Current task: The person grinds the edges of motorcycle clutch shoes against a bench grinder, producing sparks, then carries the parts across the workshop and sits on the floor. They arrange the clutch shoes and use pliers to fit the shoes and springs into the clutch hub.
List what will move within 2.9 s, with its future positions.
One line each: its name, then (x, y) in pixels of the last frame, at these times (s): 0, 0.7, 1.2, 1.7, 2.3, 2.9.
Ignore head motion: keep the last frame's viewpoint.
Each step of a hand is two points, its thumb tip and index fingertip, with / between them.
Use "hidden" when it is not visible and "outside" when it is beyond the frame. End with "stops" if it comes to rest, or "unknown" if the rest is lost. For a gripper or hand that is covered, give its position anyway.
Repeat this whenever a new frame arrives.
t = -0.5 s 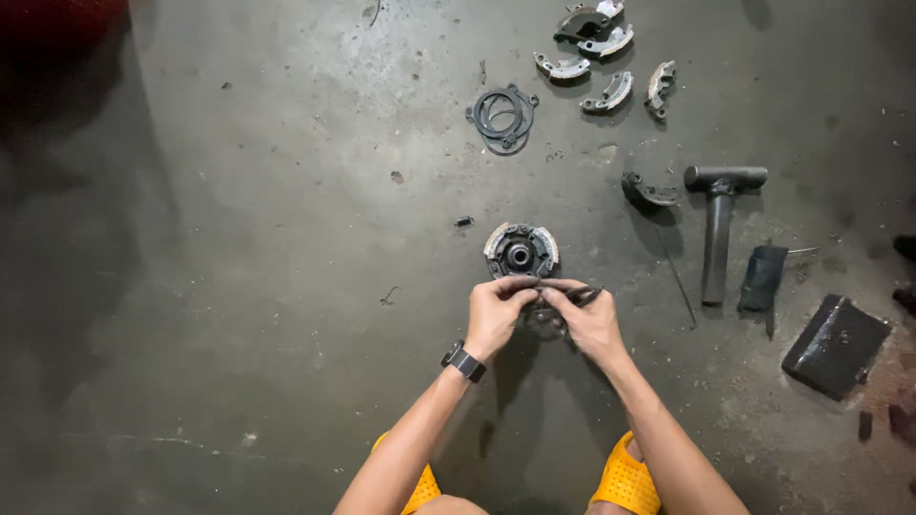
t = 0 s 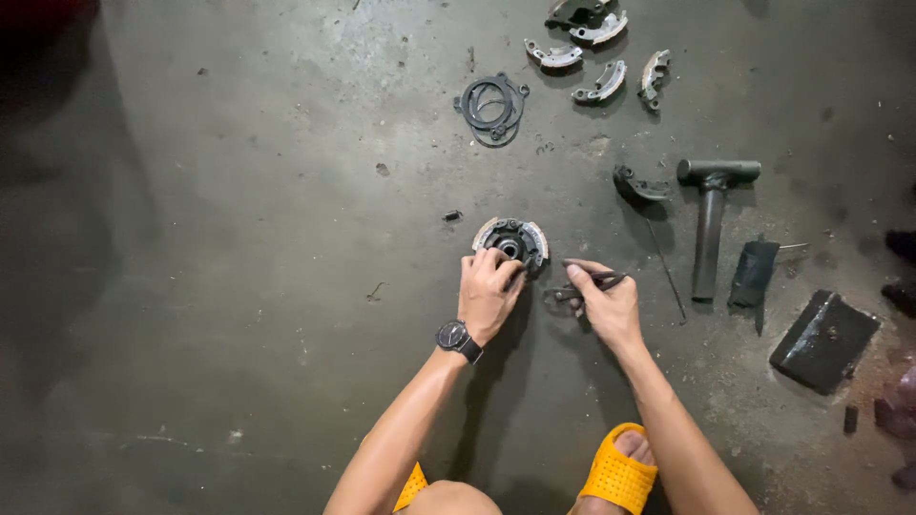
black-handled pliers: (584, 288) (546, 256) (580, 233) (546, 314) (576, 291) (592, 267)
small black coil spring: (452, 216) (452, 216) (452, 216) (452, 216) (507, 265) hidden
left hand: (523, 277)/(520, 267) (521, 276)/(524, 264) (512, 278)/(508, 263) (473, 241)/(461, 213) (505, 267)/(506, 259) (523, 267)/(523, 263)
right hand: (571, 271)/(565, 265) (531, 251)/(538, 247) (565, 217)/(566, 211) (540, 294)/(541, 287) (565, 274)/(557, 272) (578, 249)/(570, 253)

